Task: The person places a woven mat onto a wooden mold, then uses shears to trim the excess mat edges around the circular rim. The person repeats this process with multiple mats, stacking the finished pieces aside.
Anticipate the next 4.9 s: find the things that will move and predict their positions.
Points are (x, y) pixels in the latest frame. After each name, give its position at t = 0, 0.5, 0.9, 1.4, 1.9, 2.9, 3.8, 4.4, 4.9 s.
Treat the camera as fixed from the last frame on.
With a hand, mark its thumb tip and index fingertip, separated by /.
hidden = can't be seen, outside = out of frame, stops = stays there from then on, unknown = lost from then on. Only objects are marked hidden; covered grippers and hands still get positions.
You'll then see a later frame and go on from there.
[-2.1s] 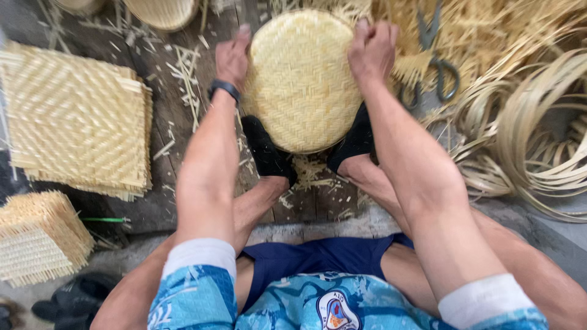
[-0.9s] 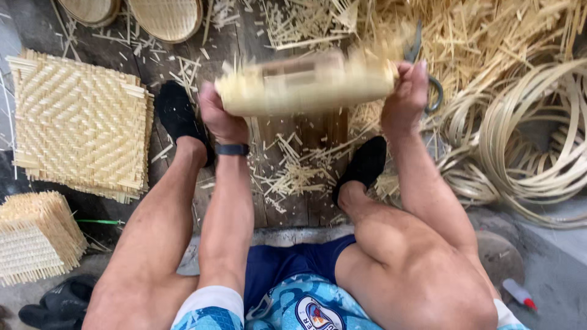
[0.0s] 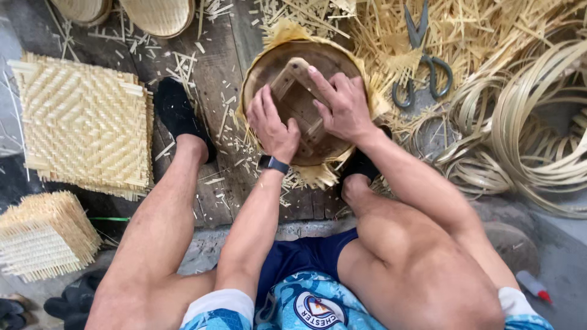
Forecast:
large metal shears: (418, 53) (414, 56) (426, 88) (444, 51) (405, 117) (382, 75) (379, 72) (360, 65) (359, 59)
left hand: (288, 118)/(264, 86) (339, 94)/(290, 77) (340, 108)/(306, 69) (339, 108)/(304, 70) (341, 109)/(303, 76) (330, 133)/(321, 86) (331, 117)/(304, 84) (340, 131)/(317, 92) (332, 141)/(320, 97)
right hand: (318, 102)/(313, 67) (404, 99)/(431, 78) (428, 127)/(432, 122) (442, 75)/(457, 73) (395, 129)/(403, 134) (395, 81)/(402, 79) (387, 85)/(401, 74) (370, 79)/(387, 61) (375, 68)/(389, 60)

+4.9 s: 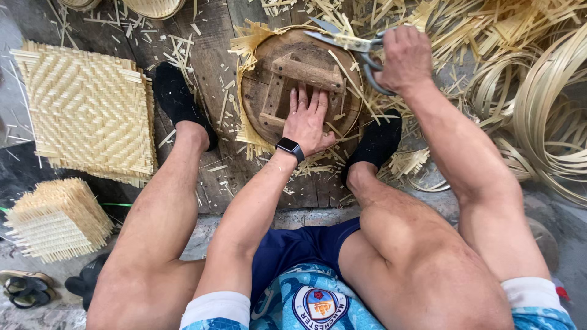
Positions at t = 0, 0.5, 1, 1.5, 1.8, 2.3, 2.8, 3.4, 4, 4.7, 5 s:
large metal shears: (365, 46) (391, 55) (369, 45) (367, 48) (370, 55) (363, 47) (355, 35) (362, 44) (379, 47) (369, 49) (360, 38)
left hand: (333, 136)/(321, 89) (230, 52)/(233, 52) (241, 51)/(240, 50) (336, 76)/(282, 56) (341, 92)/(291, 60) (334, 115)/(316, 61) (319, 128)/(328, 73) (340, 98)/(302, 68) (329, 127)/(315, 77) (319, 136)/(322, 86) (317, 140)/(326, 90)
right hand: (383, 56)/(397, 48) (397, 73)/(420, 60) (397, 49)/(405, 50) (378, 72)/(397, 49) (388, 62)/(397, 60) (375, 56)/(390, 45) (373, 59)/(388, 40) (384, 55)/(393, 45) (392, 59)/(405, 53) (382, 60)/(400, 49) (372, 58)/(397, 32)

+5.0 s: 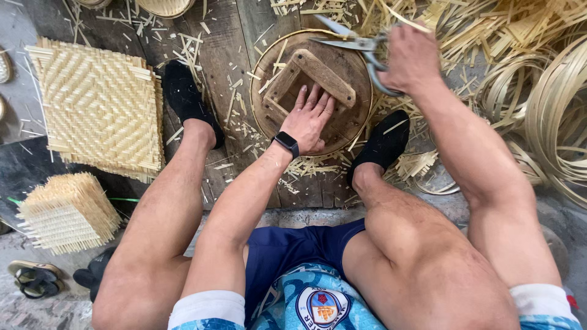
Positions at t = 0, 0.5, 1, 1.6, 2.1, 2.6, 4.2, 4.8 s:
round wooden mold: (312, 93) (306, 94) (306, 92) (306, 91) (308, 93) (310, 74) (374, 100) (323, 84)
woven bamboo mat with round rim: (312, 93) (306, 94) (306, 92) (305, 92) (308, 94) (311, 75) outside outside
large metal shears: (365, 44) (360, 45) (464, 17) (453, 27) stops
square woven bamboo mat: (99, 105) (99, 105) (99, 105) (99, 105) (99, 105) (99, 105) (99, 105) (100, 120)
left hand: (321, 145)/(331, 96) (301, 138)/(327, 105) (321, 77)/(321, 77) (327, 36)/(320, 33) (255, 71)/(253, 75) (294, 133)/(287, 132) outside (158, 136)/(152, 135)
right hand: (378, 64)/(403, 38) (372, 65)/(397, 45) (431, 56)/(470, 38) (358, 91)/(363, 90) (362, 105)/(366, 103) (367, 89)/(370, 89) (425, 97)/(397, 77) (395, 101)/(374, 88)

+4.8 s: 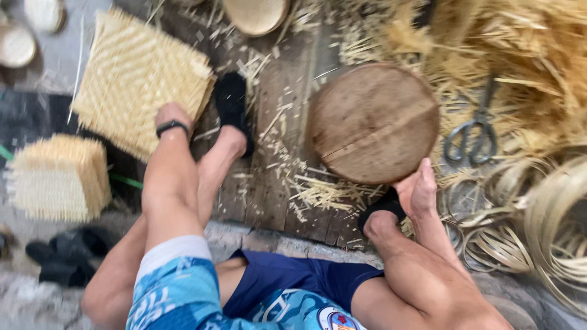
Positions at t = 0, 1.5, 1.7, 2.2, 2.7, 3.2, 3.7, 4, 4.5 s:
round wooden mold: (375, 123) (367, 109) (370, 107) (364, 108) (356, 108) (349, 109) hidden hidden hidden
square woven bamboo mat: (142, 81) (149, 91) (140, 89) (370, 114) (360, 110) (391, 133) (361, 106) (349, 103) (343, 95)
left hand: (185, 115)/(178, 112) (183, 117)/(183, 117) (158, 82)/(156, 85) (340, 183)/(347, 173) (302, 112)/(293, 108) (366, 181)/(367, 175) (305, 108)/(295, 103) (303, 109)/(292, 103) (296, 104)/(270, 87)
right hand: (425, 159)/(406, 143) (390, 165)/(377, 170) (392, 164)/(382, 168) (428, 141)/(422, 138) (396, 142)/(415, 124) (352, 151)/(360, 121) (354, 150)/(365, 119) (537, 193)/(576, 189) (535, 221)/(538, 223)

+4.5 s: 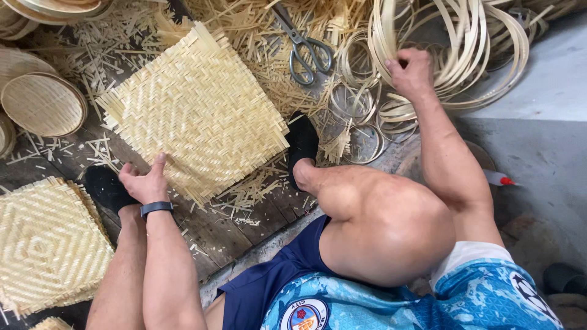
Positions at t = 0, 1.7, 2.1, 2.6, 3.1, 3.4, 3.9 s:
square woven bamboo mat: (193, 112) (163, 177) (163, 177) (163, 177) (163, 177) (163, 177) (185, 147)
thin bamboo hoop: (427, 41) (172, 116) (141, 122) (176, 111) (172, 129) (171, 130) (200, 126)
left hand: (160, 155)/(129, 164) (67, 176)/(96, 177) (54, 196)/(98, 195) (62, 176)/(91, 172) (77, 179)/(109, 183) (95, 181)/(115, 173) (154, 161)/(146, 161)
right hand: (388, 61)/(392, 60) outside/(274, 25) (240, 14)/(252, 37) (235, 27)/(234, 56) (230, 43)/(230, 60) (226, 67)/(223, 63) (245, 85)/(240, 80)

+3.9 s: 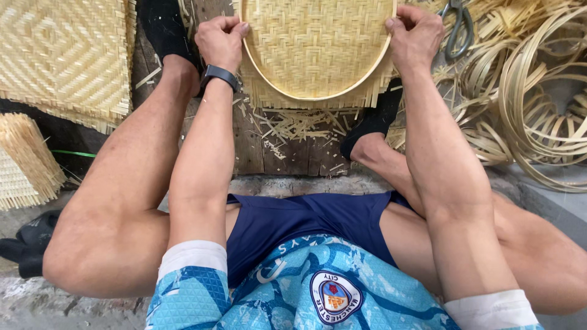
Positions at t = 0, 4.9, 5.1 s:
left hand: (245, 25)/(239, 19) outside/(220, 9) outside/(240, 14)

